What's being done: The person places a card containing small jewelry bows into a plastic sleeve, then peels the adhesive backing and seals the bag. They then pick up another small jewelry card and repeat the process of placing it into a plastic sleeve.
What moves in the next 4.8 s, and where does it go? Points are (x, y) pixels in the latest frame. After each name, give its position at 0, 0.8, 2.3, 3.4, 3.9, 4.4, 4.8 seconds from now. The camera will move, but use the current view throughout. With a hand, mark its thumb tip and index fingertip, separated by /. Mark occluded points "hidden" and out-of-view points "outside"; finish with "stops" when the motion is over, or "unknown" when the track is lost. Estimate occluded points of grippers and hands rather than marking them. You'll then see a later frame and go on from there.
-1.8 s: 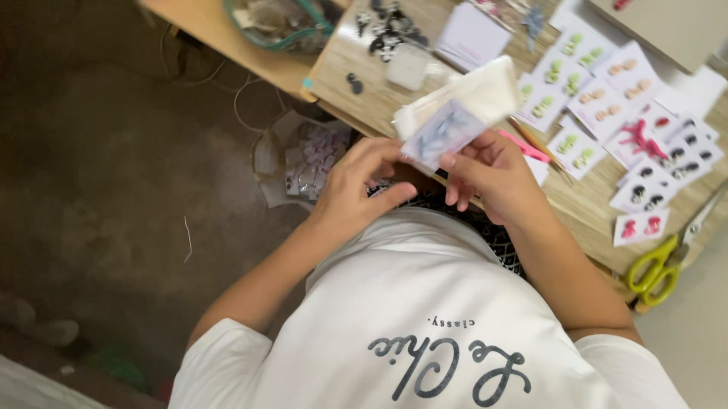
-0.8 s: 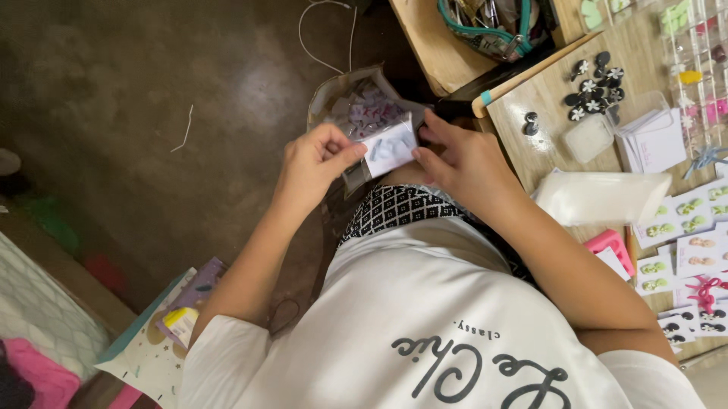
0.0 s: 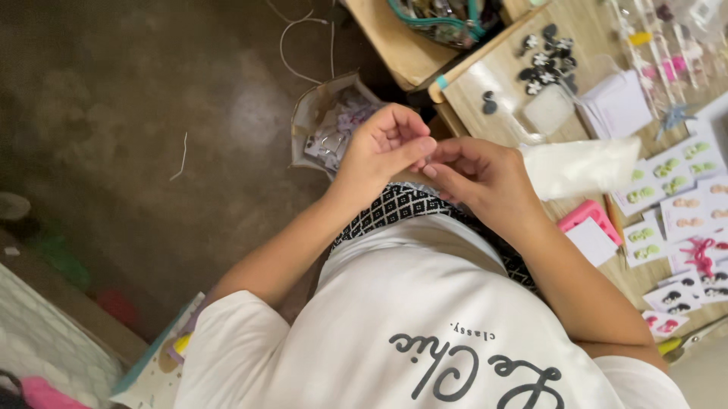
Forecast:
clear plastic sleeve: hidden hidden hidden (589, 173) (657, 224) (655, 273) (654, 279)
left hand: (431, 142)/(424, 129) (588, 294)/(591, 292) (601, 298)/(593, 292) (580, 239)/(576, 235) (560, 285)/(544, 273) (571, 288)/(563, 284) (598, 337)/(607, 304)
right hand: (423, 173)/(423, 154) (569, 291)/(578, 289) (645, 301)/(649, 294) (578, 188)/(582, 190) (655, 256)/(660, 240) (678, 294)/(681, 283) (676, 310)/(679, 298)

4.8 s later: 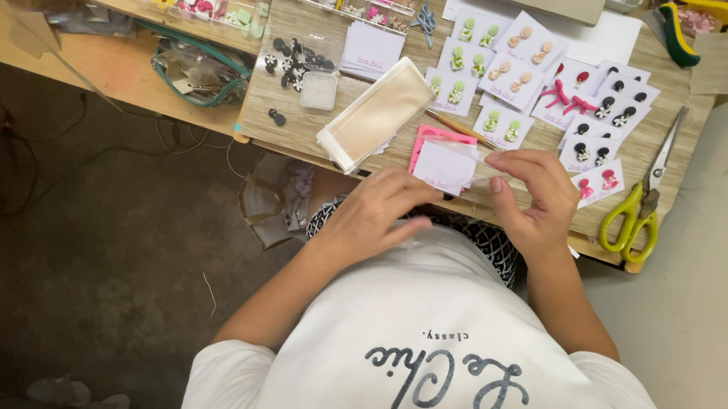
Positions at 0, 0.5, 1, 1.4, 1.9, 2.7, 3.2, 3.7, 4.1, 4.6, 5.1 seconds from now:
clear plastic sleeve: (457, 161) (462, 169) (468, 166) (454, 187) (435, 158) (440, 182) (419, 153) (406, 126) (407, 131) (413, 154) (411, 196)
card of green earrings: (502, 126) (502, 126) (502, 126) (502, 126) (502, 126) (502, 126) (502, 126) (502, 126) (512, 134) (526, 171) (467, 198)
left hand: (438, 243)/(437, 209) (437, 218)/(431, 212) (426, 213)/(416, 221) (412, 196)/(434, 196) (445, 205)/(452, 194) (445, 195)/(447, 176) (450, 178)/(447, 157) (438, 165)/(432, 151) (437, 156)/(427, 143) (427, 156)/(434, 162) (454, 198)/(453, 205)
right hand: (493, 174)/(492, 162) (497, 182)/(496, 170) (505, 181)/(503, 167) (472, 201)/(471, 186) (461, 208)/(457, 189) (468, 192)/(464, 186) (524, 153)/(524, 141) (518, 139)/(527, 99) (517, 146)/(529, 118) (533, 170)/(539, 159) (477, 206)/(475, 197)

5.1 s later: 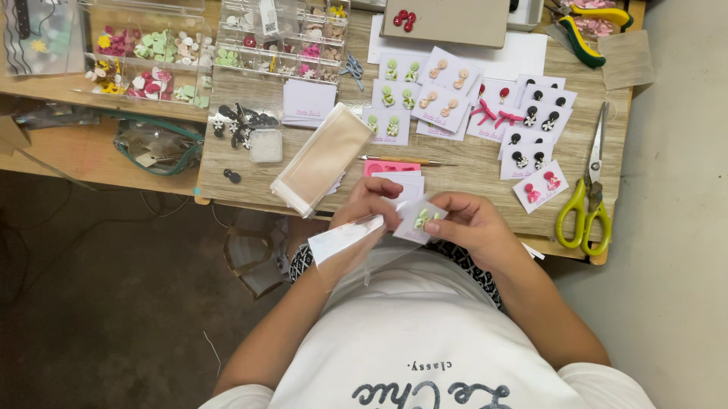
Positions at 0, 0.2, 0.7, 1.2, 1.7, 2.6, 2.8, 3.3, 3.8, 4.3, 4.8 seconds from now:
clear plastic sleeve: (355, 233) (378, 232) (355, 210) (364, 203) (371, 200) (374, 206) (373, 207) (378, 210) (377, 210) (378, 203) (385, 205)
card of green earrings: (420, 222) (439, 190) (438, 199) (448, 201) (442, 208) (430, 208) (424, 219) (434, 217) (433, 212) (427, 210) (421, 208)
left hand: (393, 229)/(397, 234) (422, 276)/(408, 189) (377, 197)/(384, 184) (378, 188)/(377, 178) (383, 189)/(379, 188) (399, 201)/(392, 202) (395, 197)/(390, 194) (404, 206)/(397, 204) (404, 206)/(402, 196) (383, 194)/(385, 191) (387, 196)/(389, 192)
right hand: (426, 229)/(425, 220) (439, 201)/(441, 189) (437, 205)/(441, 195) (459, 196)/(456, 189) (451, 202)/(449, 198) (445, 200)/(446, 194) (439, 212)/(440, 205) (431, 210)/(432, 204) (436, 202)/(436, 197) (457, 213)/(434, 199) (443, 218)/(424, 205)

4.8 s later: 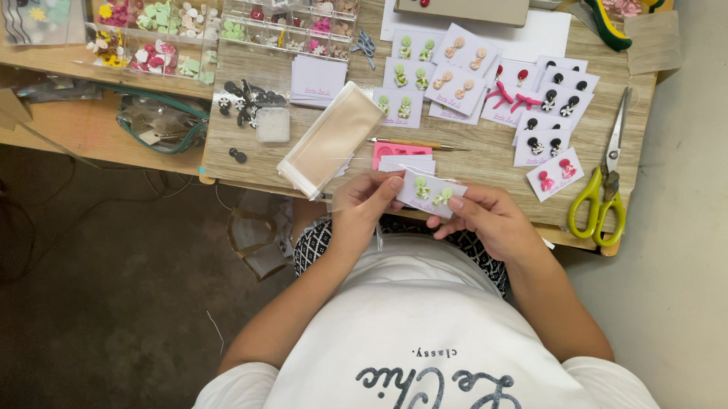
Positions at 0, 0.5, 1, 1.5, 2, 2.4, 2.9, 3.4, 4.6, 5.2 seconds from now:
clear plastic sleeve: (396, 189) (418, 190) (426, 196) (431, 192) (436, 188) (434, 185) (429, 178) (419, 181) (414, 177) (465, 200)
card of green earrings: (431, 193) (429, 189) (430, 196) (429, 191) (424, 183) (418, 179) (412, 173) (399, 174) (382, 165) (439, 204)
left hand: (398, 179)/(399, 176) (388, 173)/(401, 168) (376, 170)/(409, 168) (370, 171)/(405, 167) (403, 196)/(418, 171) (408, 201)/(420, 178) (401, 196)/(414, 172) (409, 199)/(425, 182) (400, 177)/(433, 188) (386, 209)/(424, 240)
right hand: (455, 204)/(435, 190) (461, 205)/(441, 179) (465, 204)/(454, 188) (463, 202)/(457, 185) (452, 194)/(455, 190) (447, 195)/(454, 187) (475, 197)/(448, 179) (435, 210)/(434, 182) (446, 206)/(433, 186) (475, 213)/(470, 202)

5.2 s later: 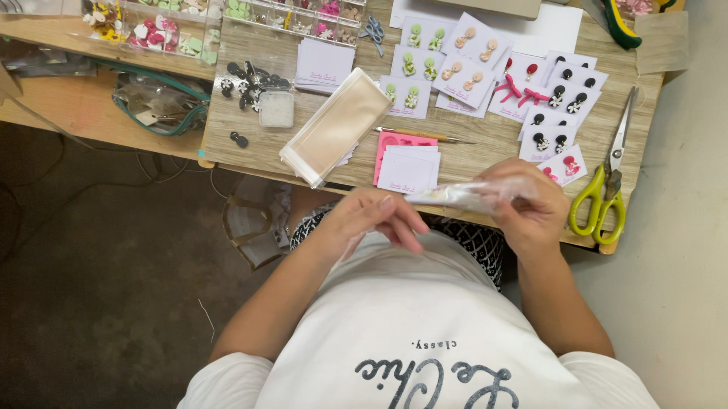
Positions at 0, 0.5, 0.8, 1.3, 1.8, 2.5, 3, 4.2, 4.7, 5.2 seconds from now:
clear plastic sleeve: (472, 193) (418, 199) (416, 194) (416, 203) (416, 215) (414, 215) (347, 190) (381, 202) (406, 208) (419, 206)
card of green earrings: (446, 195) (415, 211) (416, 210) (416, 222) (412, 234) (401, 238) (348, 208) (379, 219) (407, 225) (420, 219)
left hand: (394, 198)/(430, 231) (420, 186)/(427, 168) (411, 177)/(416, 165) (402, 170)/(400, 145) (421, 190)/(427, 165) (420, 201)/(434, 180) (348, 161)/(351, 135) (380, 170)/(384, 149) (404, 169)/(408, 150) (419, 184)/(421, 157)
right hand: (482, 206)/(477, 195) (445, 186)/(444, 177) (441, 183)/(440, 175) (436, 191)/(437, 182) (436, 168)/(436, 162) (463, 167)/(465, 172) (513, 155)/(514, 157) (443, 219)/(458, 207) (451, 191)/(448, 184) (440, 186)/(442, 174)

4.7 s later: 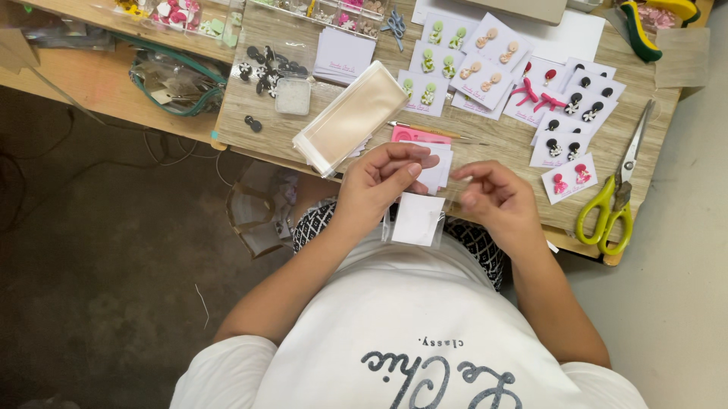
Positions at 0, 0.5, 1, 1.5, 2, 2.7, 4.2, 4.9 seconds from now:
clear plastic sleeve: (417, 202) (430, 202) (442, 209) (436, 210) (424, 168) (424, 171) (434, 184) (354, 181)
card of green earrings: (417, 219) (430, 215) (441, 217) (438, 204) (424, 165) (424, 170) (434, 184) (354, 181)
left hand: (419, 163)/(425, 145) (433, 180)/(436, 153) (421, 188)/(439, 182) (436, 192)/(462, 192) (405, 156)/(437, 133) (405, 148)/(438, 141) (419, 168)/(456, 159) (320, 161)/(361, 153)
right hand: (463, 189)/(460, 183) (452, 184)/(455, 172) (464, 177)/(464, 166) (454, 188)/(453, 171) (444, 199)/(450, 192) (452, 174)/(460, 181) (476, 156)/(490, 166) (378, 183)/(376, 158)

